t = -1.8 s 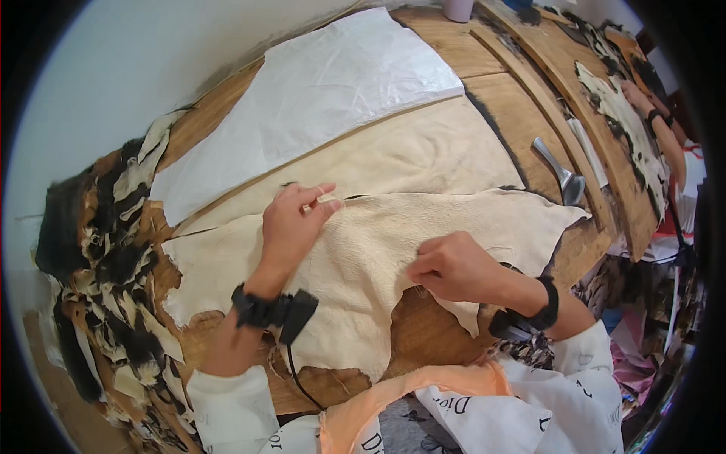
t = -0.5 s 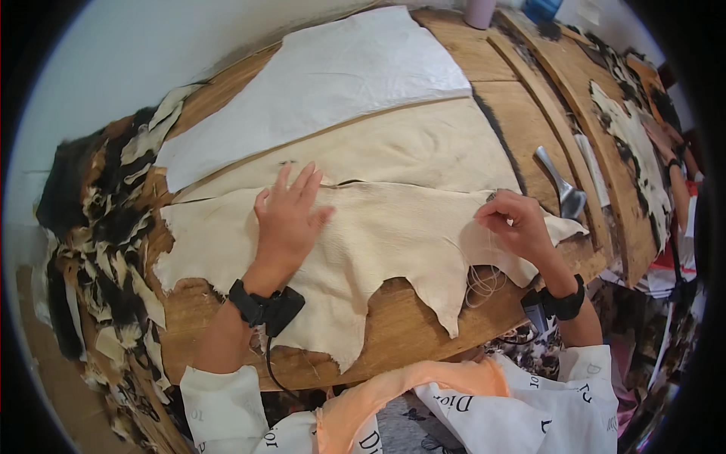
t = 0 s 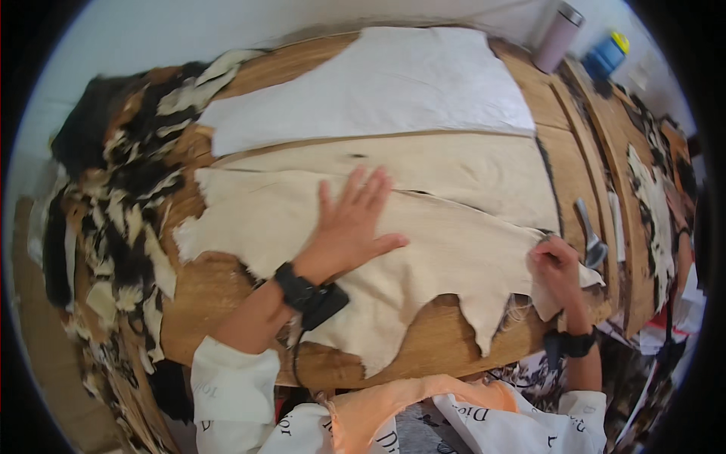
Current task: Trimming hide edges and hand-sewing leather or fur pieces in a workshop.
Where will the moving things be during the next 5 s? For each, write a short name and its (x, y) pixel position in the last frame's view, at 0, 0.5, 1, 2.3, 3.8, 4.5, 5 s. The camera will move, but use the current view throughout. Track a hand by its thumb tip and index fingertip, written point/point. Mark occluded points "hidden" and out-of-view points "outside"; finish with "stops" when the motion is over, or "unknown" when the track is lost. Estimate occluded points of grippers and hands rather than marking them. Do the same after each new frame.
large irregular cream hide piece: (380, 263) (323, 236) (308, 236) (308, 239) (310, 231) (304, 230) (297, 230)
left hand: (406, 239)/(388, 178) (232, 165)/(237, 157) (249, 176)/(251, 163) (254, 178)/(258, 163) stops
right hand: (541, 257)/(540, 255) (336, 189)/(344, 188) (264, 176)/(268, 168) (265, 181)/(262, 164) (274, 161)/(272, 159) (269, 176)/(266, 156) (261, 179)/(255, 175)

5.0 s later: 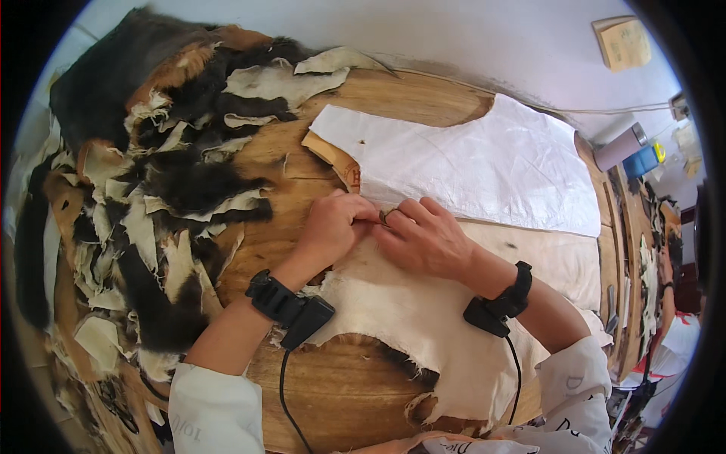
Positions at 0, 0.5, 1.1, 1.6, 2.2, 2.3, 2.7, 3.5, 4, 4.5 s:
large irregular cream hide piece: (437, 309) (443, 308) (455, 310) (452, 310) (451, 311) (451, 311) (452, 308) (469, 326) (448, 316) (458, 313)
sewing needle with white thread: (377, 222) (390, 221) (406, 220) (406, 229) (529, 340) (563, 343) (575, 376) (411, 266) (429, 268) (574, 408)
left hand: (369, 226)/(375, 216) (374, 227)/(379, 217) (369, 232)/(380, 218) (367, 229)/(384, 219) (363, 230)/(380, 218) (364, 229)/(381, 218) (361, 228)/(382, 220) (392, 283)/(404, 271) (378, 225)/(380, 220) (375, 221)/(374, 219)
right hand: (396, 240)/(388, 234) (668, 159)/(666, 145) (418, 232)/(414, 220) (414, 233)/(413, 227) (530, 348)/(528, 339) (564, 353)/(562, 339) (591, 396)/(586, 378) (414, 273)/(408, 269) (443, 281)/(438, 278) (575, 392)/(572, 399)

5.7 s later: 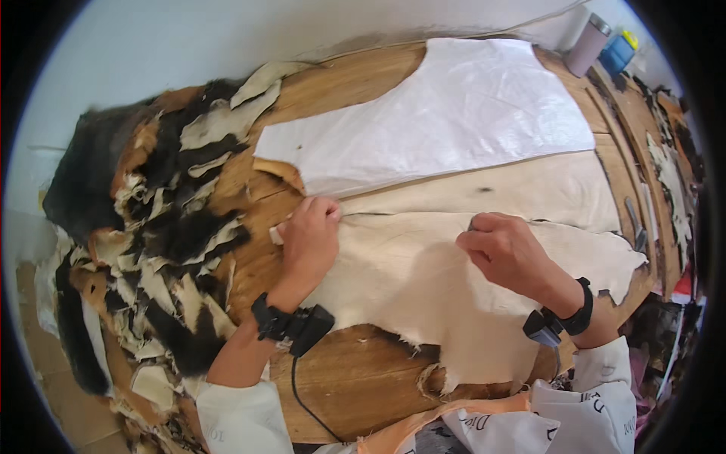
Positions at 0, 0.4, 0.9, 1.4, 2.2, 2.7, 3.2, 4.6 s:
large irregular cream hide piece: (431, 279) (428, 246) (433, 275) (438, 282) (474, 279) (441, 265) (483, 257) (549, 268)
sewing needle with white thread: (457, 238) (378, 331) (424, 267) (524, 322) (601, 301) hidden hidden hidden
left hand: (336, 213)/(335, 212) (341, 225)/(343, 218) (337, 216)/(335, 213) (338, 220)/(340, 212) (360, 214)/(355, 223) unknown
right hand: (476, 252)/(473, 251) (423, 329)/(413, 329) (440, 278)/(437, 279) (551, 331)/(538, 324) (612, 303)/(614, 299) (631, 261)/(637, 256) (633, 243)/(636, 240) (605, 238)/(604, 238)

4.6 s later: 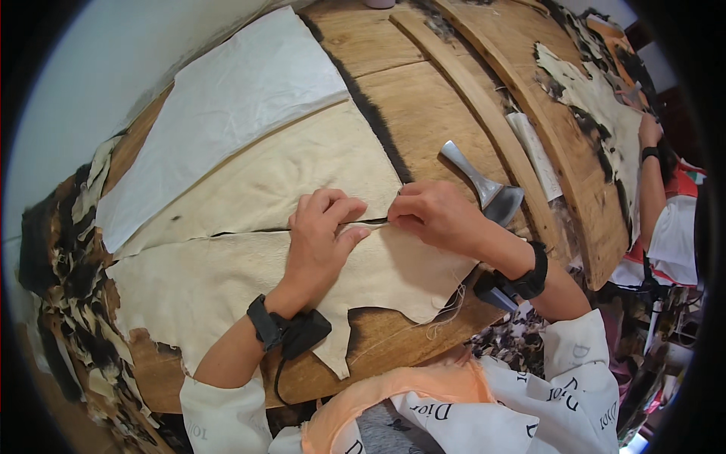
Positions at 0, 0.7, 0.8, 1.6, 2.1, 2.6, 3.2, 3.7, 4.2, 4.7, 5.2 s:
sewing needle with white thread: hidden (386, 188) (386, 187) (379, 196) (380, 209) (374, 206) (394, 215) (415, 226) (408, 224) (403, 222) (426, 277)
left hand: (359, 231)/(361, 212) (363, 230)/(366, 210) (362, 229)/(366, 209) (365, 223)/(368, 210) (365, 221)/(369, 212) (368, 219)/(369, 214) (358, 217)/(365, 213) (366, 223)/(374, 213) (371, 227)/(383, 209) (370, 227)/(379, 209) (371, 223)/(376, 216)
right hand: (399, 220)/(400, 220) (400, 220)/(398, 207) (398, 223)/(396, 208) (391, 215)/(392, 207) (394, 204)/(392, 199) (389, 206)/(390, 197) (385, 225)/(373, 205) (449, 231)/(442, 222) (638, 236)/(641, 223) (419, 236)/(418, 231) (448, 303)/(446, 298)

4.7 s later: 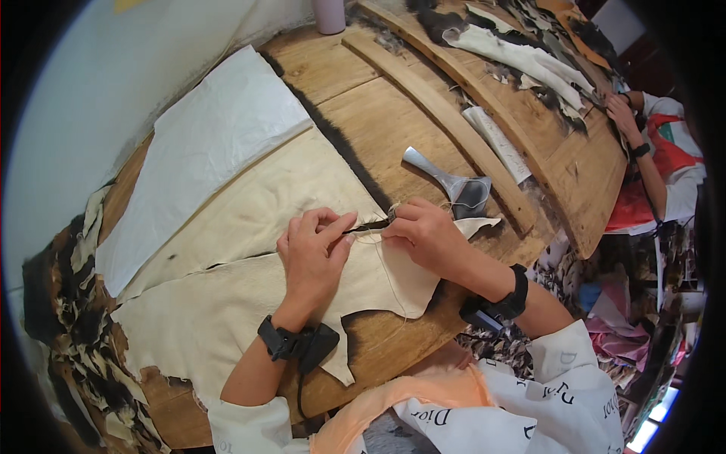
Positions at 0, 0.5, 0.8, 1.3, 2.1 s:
sewing needle with white thread: (379, 232) (403, 276) (425, 337) (378, 241) (437, 239)
left hand: (349, 241)/(355, 223) (350, 237)/(353, 230) (350, 237)/(353, 230) (381, 287)/(388, 277) (344, 229)/(344, 228)
right hand: (396, 242)/(394, 237) (429, 297)/(425, 291) (451, 347)/(451, 347) (393, 262)/(387, 259) (456, 258)/(455, 257)

